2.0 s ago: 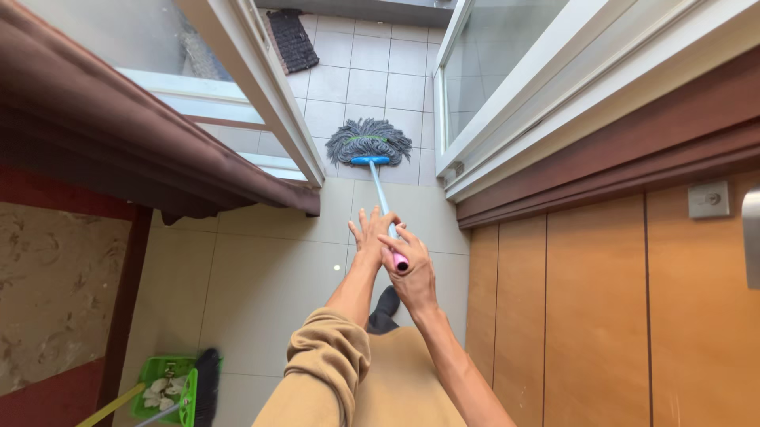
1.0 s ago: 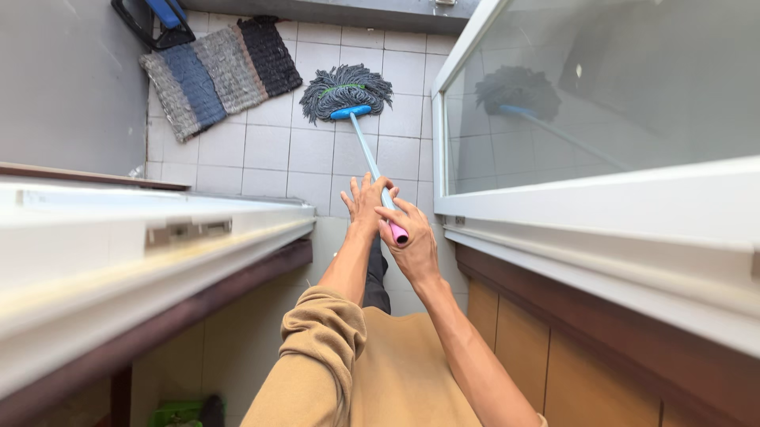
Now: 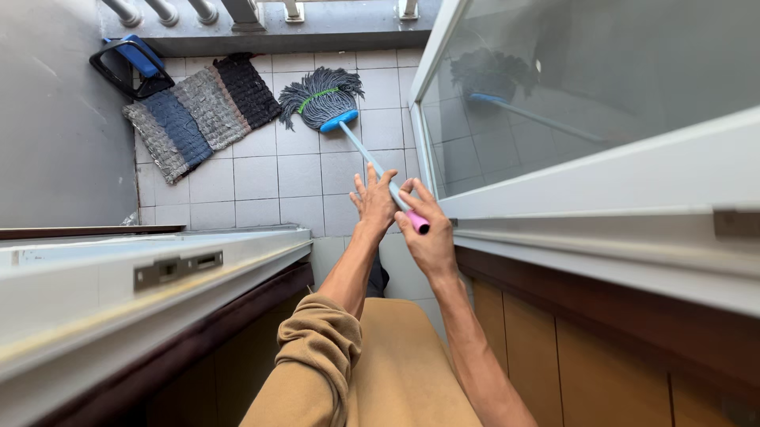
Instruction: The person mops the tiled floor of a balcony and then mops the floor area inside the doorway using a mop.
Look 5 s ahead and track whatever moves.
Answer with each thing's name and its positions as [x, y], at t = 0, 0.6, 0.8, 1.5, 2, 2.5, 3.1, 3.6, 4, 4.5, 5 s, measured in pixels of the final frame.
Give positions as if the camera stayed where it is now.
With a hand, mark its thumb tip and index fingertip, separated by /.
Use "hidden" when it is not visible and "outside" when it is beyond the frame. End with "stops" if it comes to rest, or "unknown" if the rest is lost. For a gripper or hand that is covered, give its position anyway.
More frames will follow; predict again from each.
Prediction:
gray string mop with light blue handle: [354, 139] [401, 270] [398, 286] [395, 205] [392, 115] [382, 91] [380, 192] [381, 305] [387, 270] [398, 171] [396, 99]
left hand: [413, 184]/[395, 171] [436, 301]/[433, 276] [427, 313]/[427, 291] [417, 244]/[415, 240] [412, 174]/[414, 171] [405, 164]/[396, 152] [407, 241]/[398, 227] [405, 330]/[408, 315] [406, 315]/[407, 310] [413, 230]/[409, 224] [418, 171]/[410, 163]
right hand: [397, 215]/[400, 191] [436, 359]/[442, 330] [431, 382]/[432, 357] [409, 293]/[406, 274] [411, 194]/[411, 176] [379, 195]/[388, 171] [373, 298]/[378, 272] [397, 410]/[401, 387] [398, 398]/[399, 378] [396, 280]/[397, 261] [403, 198]/[405, 177]

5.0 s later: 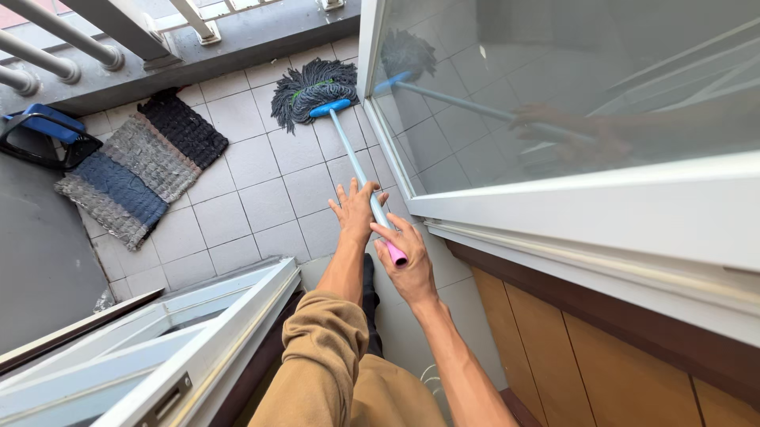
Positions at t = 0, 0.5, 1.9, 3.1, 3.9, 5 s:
gray string mop with light blue handle: [342, 134] [345, 149] [353, 306] [291, 136] [307, 190] [385, 299]
left hand: [387, 196]/[377, 188] [389, 202]/[377, 194] [406, 321]/[399, 315] [345, 183]/[341, 180] [363, 225]/[354, 223] [431, 295]/[422, 290]
right hand: [376, 246]/[373, 224] [366, 254]/[369, 229] outside/[401, 415] [329, 227]/[322, 208] [338, 302]/[341, 276] [453, 391]/[443, 370]

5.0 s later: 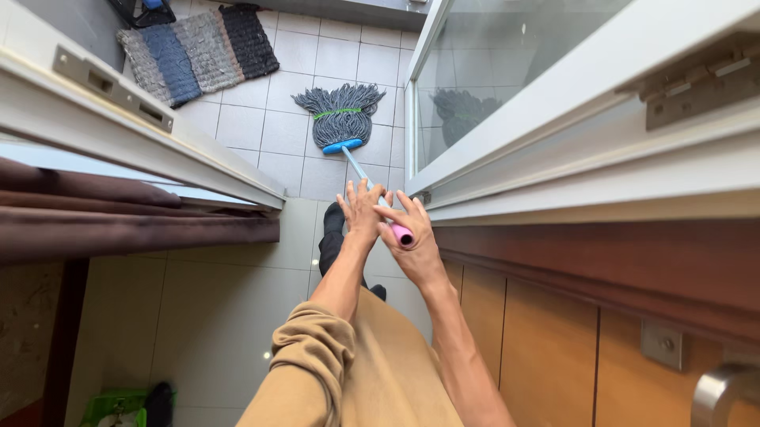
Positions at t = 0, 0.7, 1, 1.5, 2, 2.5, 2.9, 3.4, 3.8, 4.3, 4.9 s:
gray string mop with light blue handle: [353, 160] [317, 59] [307, 25] [303, 16] [330, 70] [346, 169] [361, 220] [373, 226] [361, 190] [345, 151] [357, 196]
left hand: [391, 197]/[385, 194] [359, 109]/[355, 112] [347, 82]/[342, 86] [344, 94]/[336, 91] [378, 148]/[371, 140] [370, 224]/[377, 212] [384, 279]/[398, 273] [369, 276]/[404, 281] [359, 242]/[378, 248] [343, 200]/[359, 199] [369, 257]/[380, 250]
right hand: [379, 230]/[377, 209] [341, 113]/[338, 99] [325, 76]/[324, 65] [316, 86]/[322, 76] [359, 150]/[365, 132] [379, 269]/[398, 241] [413, 350]/[456, 331] [389, 372]/[442, 385] [374, 325]/[423, 332] [346, 263]/[391, 259] [374, 359]/[423, 366]

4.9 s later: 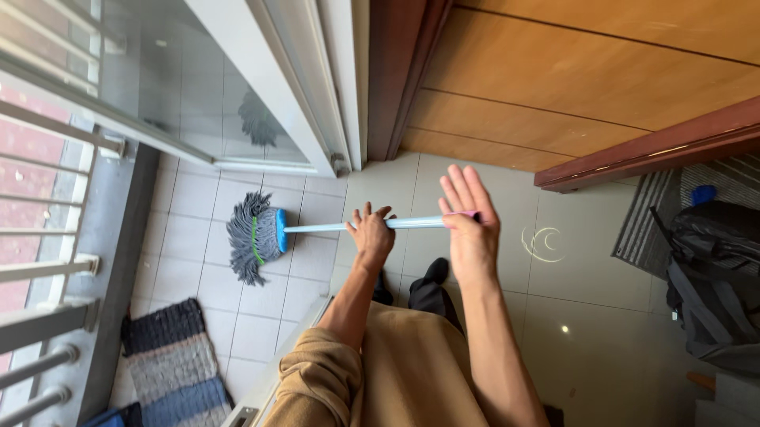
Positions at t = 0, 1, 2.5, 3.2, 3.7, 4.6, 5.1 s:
gray string mop with light blue handle: [310, 229] [325, 190] [293, 238] [507, 240] [533, 258] [452, 269] [446, 282]
left hand: [393, 219]/[389, 207] [388, 203]/[399, 186] [375, 225]/[385, 200] [558, 234]/[574, 214] [569, 263]/[583, 246] [492, 283]/[497, 264] [487, 294]/[477, 280]
right hand: [451, 219]/[467, 167] [427, 163]/[452, 121] [423, 178]/[433, 145] outside [708, 259]/[720, 215] [577, 296]/[572, 262] [547, 357]/[543, 329]

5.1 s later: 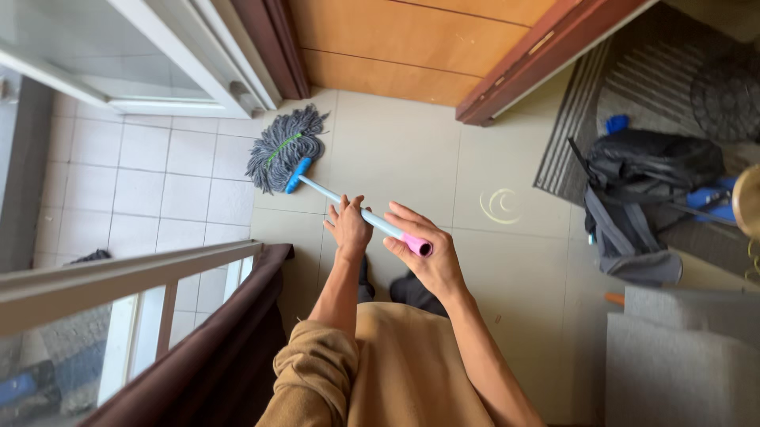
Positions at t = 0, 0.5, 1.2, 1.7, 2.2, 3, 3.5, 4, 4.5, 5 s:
gray string mop with light blue handle: [315, 186] [337, 217] [406, 228] [376, 181] [377, 167] [553, 186] [574, 182] [526, 165] [481, 136] [507, 133]
left hand: [368, 210]/[360, 197] [396, 230]/[383, 211] [442, 243]/[441, 222] [425, 200]/[422, 186] [431, 175]/[423, 164] [588, 158]/[566, 158] [581, 174]/[563, 172] [544, 163]/[528, 163] [514, 126]/[503, 130] [532, 116]/[524, 120]
right hand: [388, 241]/[389, 217] [409, 269]/[404, 244] [473, 255]/[466, 233] [457, 220]/[452, 201] [479, 198]/[472, 175] [697, 173]/[677, 154] [703, 193]/[684, 182] [657, 176]/[640, 167] [610, 131]/[592, 123] [638, 126]/[614, 110]

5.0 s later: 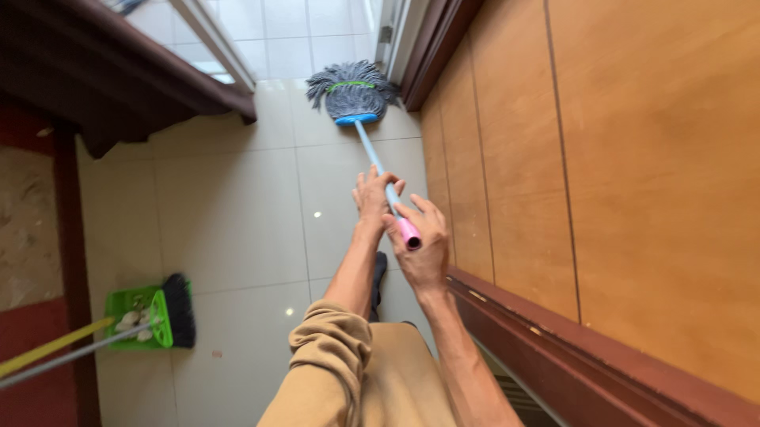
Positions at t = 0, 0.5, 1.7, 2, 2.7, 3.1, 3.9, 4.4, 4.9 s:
gray string mop with light blue handle: [366, 140] [377, 197] [346, 166] [332, 131] [335, 169] [335, 250] [326, 259] [295, 165] [359, 91]
left hand: [402, 186]/[398, 182] [421, 223]/[414, 221] [385, 211]/[383, 203] [373, 186]/[370, 175] [379, 198]/[371, 196] [385, 261]/[377, 257] [370, 271]/[366, 264] [332, 212]/[330, 203] [371, 150]/[371, 147]
right hand: [382, 218]/[396, 201] [403, 267]/[416, 250] [362, 238]/[365, 232] [348, 204]/[353, 196] [332, 229]/[350, 220] [342, 320]/[358, 304] [352, 329]/[355, 309] [314, 245]/[325, 228] [362, 150]/[370, 140]

